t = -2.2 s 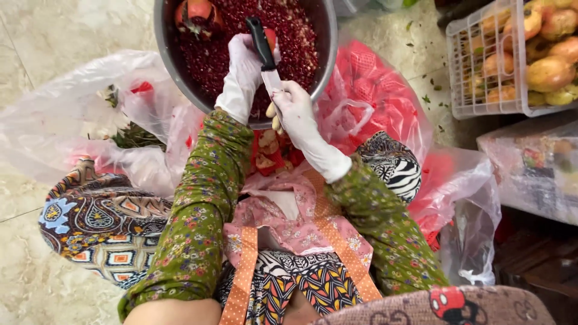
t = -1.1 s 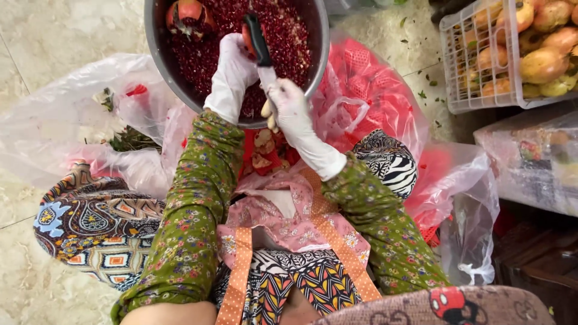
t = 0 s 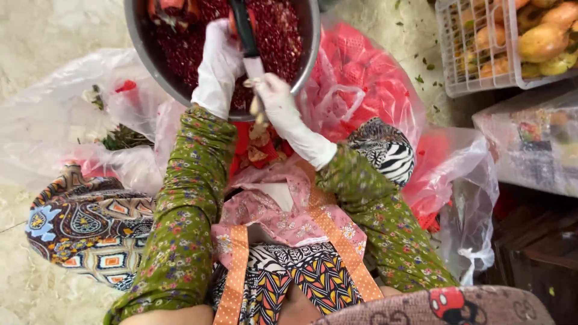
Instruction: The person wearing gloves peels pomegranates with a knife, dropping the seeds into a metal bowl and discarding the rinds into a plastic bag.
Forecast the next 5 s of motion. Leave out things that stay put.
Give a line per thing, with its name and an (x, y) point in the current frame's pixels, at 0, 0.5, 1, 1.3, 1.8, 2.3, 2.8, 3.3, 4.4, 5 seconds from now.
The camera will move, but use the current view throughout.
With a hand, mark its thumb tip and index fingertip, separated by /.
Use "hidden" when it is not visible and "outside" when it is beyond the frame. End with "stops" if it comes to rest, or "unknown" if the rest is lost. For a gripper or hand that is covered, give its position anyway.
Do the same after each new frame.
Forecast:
black-handled knife: (252, 58) (245, 56) (273, 29) (280, 36) (282, 37) (281, 39) (273, 38) (276, 66) (275, 47) (290, 15)
small pomegranate piece: (240, 23) (225, 22) (259, 48) (268, 52) (265, 51) (267, 55) (258, 51) (276, 92) hidden hidden
large split-open pomegranate: (173, 8) (173, 8) (173, 8) (173, 8) (173, 8) (173, 8) (173, 8) (173, 8) (216, 17) (240, 13)
left hand: (238, 26)/(242, 20) (226, 22)/(226, 16) (247, 34)/(250, 38) (225, 37)/(230, 31) (267, 65)/(253, 51) (268, 70)/(257, 56) (254, 53)/(243, 52) (213, 42)/(206, 30) (226, 18)/(212, 7) (232, 10)/(246, 10)
right hand: (261, 71)/(252, 77) (261, 65)/(252, 70) (272, 49)/(273, 43) (283, 56)/(281, 60) (280, 58)/(279, 62) (279, 58)/(280, 65) (270, 62)/(269, 55) (286, 91)/(279, 86) (289, 62)/(275, 64) (280, 49)/(273, 50)

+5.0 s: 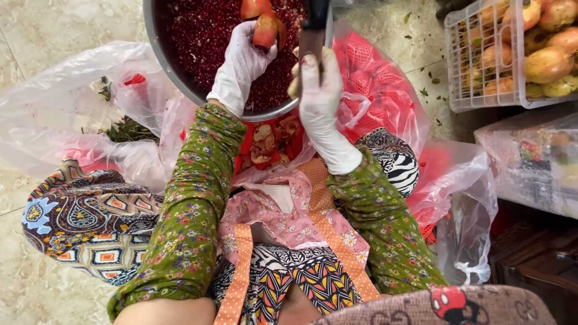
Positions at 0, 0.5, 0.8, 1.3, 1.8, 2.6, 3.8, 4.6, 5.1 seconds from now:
black-handled knife: (312, 32) (282, 53) (285, 49) (285, 59) (278, 68) (311, 44) (324, 56) (260, 63) (281, 44)
large split-open pomegranate: (264, 25) (269, 25) (268, 24) (269, 22) (262, 20) (273, 20) (275, 17) (252, 37) (243, 24)
left hand: (252, 20)/(265, 22) (260, 20)/(270, 20) (259, 18)/(267, 22) (260, 20)/(265, 22) (261, 31)/(266, 30) (265, 46)/(271, 42) (274, 35)/(263, 4) (236, 21)/(250, 16) (227, 14)/(244, 16)
right hand: (300, 63)/(292, 63) (283, 76)/(279, 75) (287, 76)/(282, 76) (288, 73)/(281, 76) (289, 73)/(282, 75) (303, 67)/(303, 58) (325, 83)/(317, 72) (269, 76)/(265, 78) (273, 75)/(268, 84)

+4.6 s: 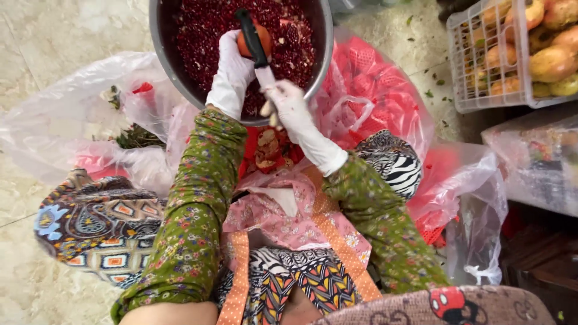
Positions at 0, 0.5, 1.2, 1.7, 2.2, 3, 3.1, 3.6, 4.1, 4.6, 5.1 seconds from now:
black-handled knife: (262, 67) (281, 48) (259, 66) (256, 72) (289, 55) (263, 64) (266, 82) (275, 66) (280, 76) (282, 54) (287, 60)
large split-open pomegranate: (254, 42) (245, 30) (242, 39) (240, 35) (252, 48) (233, 49) (243, 53) (247, 46) (249, 43) (251, 41) (239, 30)
left hand: (238, 27)/(251, 22) (229, 21)/(246, 22) (229, 18)/(246, 22) (224, 22)/(237, 22) (233, 38)/(249, 37) (248, 41)/(243, 44) (249, 40)/(246, 44) (226, 40)/(237, 36) (229, 43)/(234, 46) (237, 32)/(237, 31) (223, 20)/(239, 13)
right hand: (271, 79)/(267, 82) (275, 79)/(269, 87) (266, 85)/(258, 93) (270, 80)/(261, 89) (278, 91)/(268, 94) (268, 91)/(258, 96) (273, 95)/(262, 98) (272, 97)/(262, 100) (281, 92)/(268, 93) (291, 82)/(275, 87) (301, 77)/(286, 85)

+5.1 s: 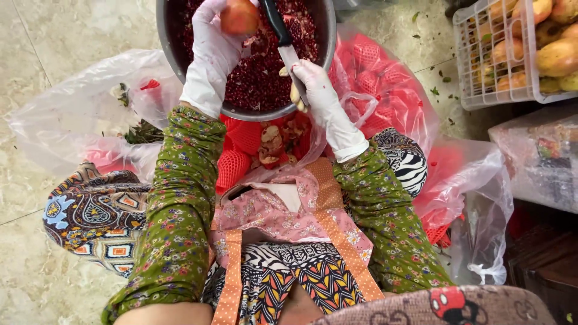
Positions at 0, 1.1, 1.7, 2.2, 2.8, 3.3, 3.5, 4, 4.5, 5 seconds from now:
black-handled knife: (285, 47) (269, 59) (265, 72) (279, 54) (270, 71) (316, 50) (317, 48) (317, 43) (273, 67) (303, 29)
large split-open pomegranate: (238, 17) (248, 24) (249, 31) (253, 22) (248, 22) (261, 13) (264, 12) (255, 10) (261, 22) (264, 22)
left hand: (222, 6)/outside (242, 28)/(253, 26) (244, 27)/(248, 25) (242, 25)/(252, 26) (251, 34)/(254, 24) (240, 19)/(237, 9) (255, 9)/outside (260, 3)/outside (242, 18)/(261, 13) (247, 19)/(261, 19)
right hand: (300, 64)/(285, 73) (275, 87)/(266, 96) (276, 85)/(267, 94) (277, 86)/(268, 97) (282, 82)/(269, 91) (325, 70)/(309, 77) (325, 70)/(310, 77) (324, 65)/(309, 73) (283, 80)/(273, 86) (298, 50)/(300, 36)

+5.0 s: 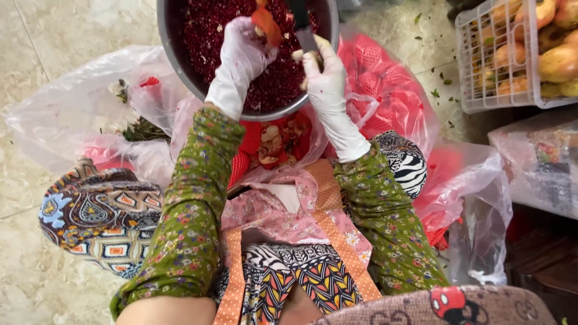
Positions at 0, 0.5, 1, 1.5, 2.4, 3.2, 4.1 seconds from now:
black-handled knife: (304, 32) (325, 29) (318, 34) (361, 71) (337, 45) (284, 40) (346, 40)
large split-open pomegranate: (265, 25) (294, 45) (289, 48) (334, 84) (282, 142) stops
left hand: (248, 22)/(262, 22) (258, 53)/(263, 49) (290, 77)/(282, 63) (258, 62)/(262, 54) (239, 55)/(247, 36) (272, 66)/(271, 61) (255, 65)/(263, 60)
right hand: (299, 54)/(301, 39) (313, 54)/(313, 49) (305, 60)/(304, 58) (349, 98)/(344, 83) (337, 67)/(327, 67) (280, 60)/(282, 55) (331, 56)/(332, 50)

